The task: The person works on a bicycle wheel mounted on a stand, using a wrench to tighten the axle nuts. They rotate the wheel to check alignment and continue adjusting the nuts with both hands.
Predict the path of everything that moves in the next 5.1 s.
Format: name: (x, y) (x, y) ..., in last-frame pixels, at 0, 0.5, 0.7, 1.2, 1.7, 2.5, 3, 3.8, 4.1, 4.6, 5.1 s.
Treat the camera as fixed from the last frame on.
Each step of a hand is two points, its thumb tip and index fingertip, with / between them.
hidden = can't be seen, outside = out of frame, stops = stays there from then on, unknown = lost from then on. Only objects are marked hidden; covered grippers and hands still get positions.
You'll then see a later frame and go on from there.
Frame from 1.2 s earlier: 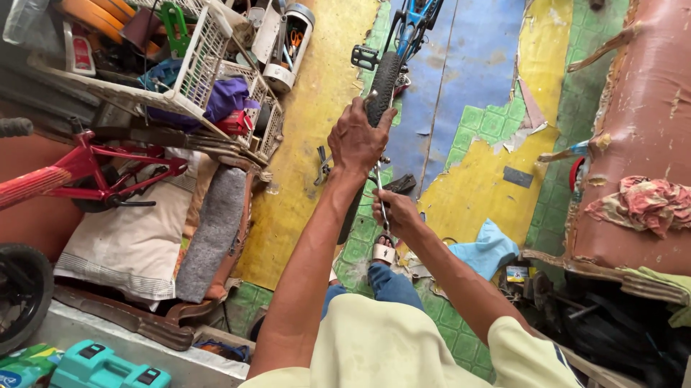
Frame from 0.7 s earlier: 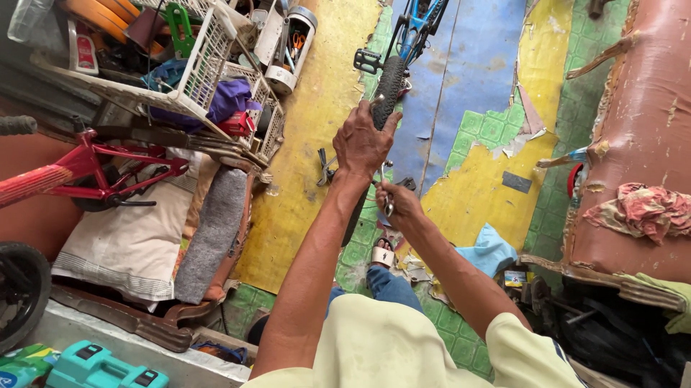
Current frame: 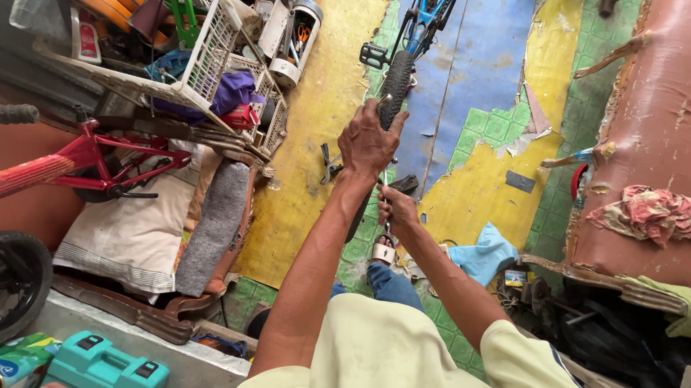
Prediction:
silver combination wrench: (385, 200) (388, 196) (389, 200) (393, 188) (408, 169) (401, 161) (399, 155) (397, 155) (396, 154) (394, 155) (400, 154)
left hand: (405, 116)/(382, 111) (407, 112)/(384, 105) (408, 110)/(383, 104) (408, 111)/(384, 104) (407, 111)/(385, 103) (409, 108)/(386, 97) (409, 107)/(384, 101) stops
right hand: (383, 185)/(377, 185) (384, 180)/(376, 183) (386, 186)/(378, 188) (390, 168)/(378, 172) (395, 150)/(394, 147) (389, 161)/(394, 146) (386, 159)/(392, 153) (384, 159)/(390, 149) (381, 157)/(389, 153) (381, 161)/(387, 149) (389, 158)/(393, 153)

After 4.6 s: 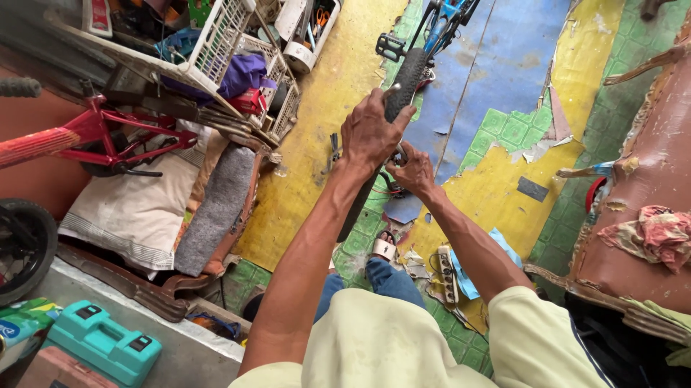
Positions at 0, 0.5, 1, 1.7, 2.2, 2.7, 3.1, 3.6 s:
silver combination wrench: (399, 155) (406, 155) (410, 164) (402, 164) (410, 182) (388, 201) (387, 192) (387, 205)
left hand: (411, 111)/(389, 104) (411, 114)/(389, 105) (413, 111)/(390, 96) (414, 112)/(389, 107) (414, 104)/(390, 100) (416, 102)/(393, 90) (416, 103)/(391, 93) (417, 108)/(394, 98)
right hand: (385, 161)/(393, 149) (393, 158)/(398, 153) (392, 153)/(393, 155) (389, 157)/(398, 151) (410, 185)/(408, 199) (388, 177)/(379, 181) (387, 166)/(384, 173) (386, 175)/(381, 181)

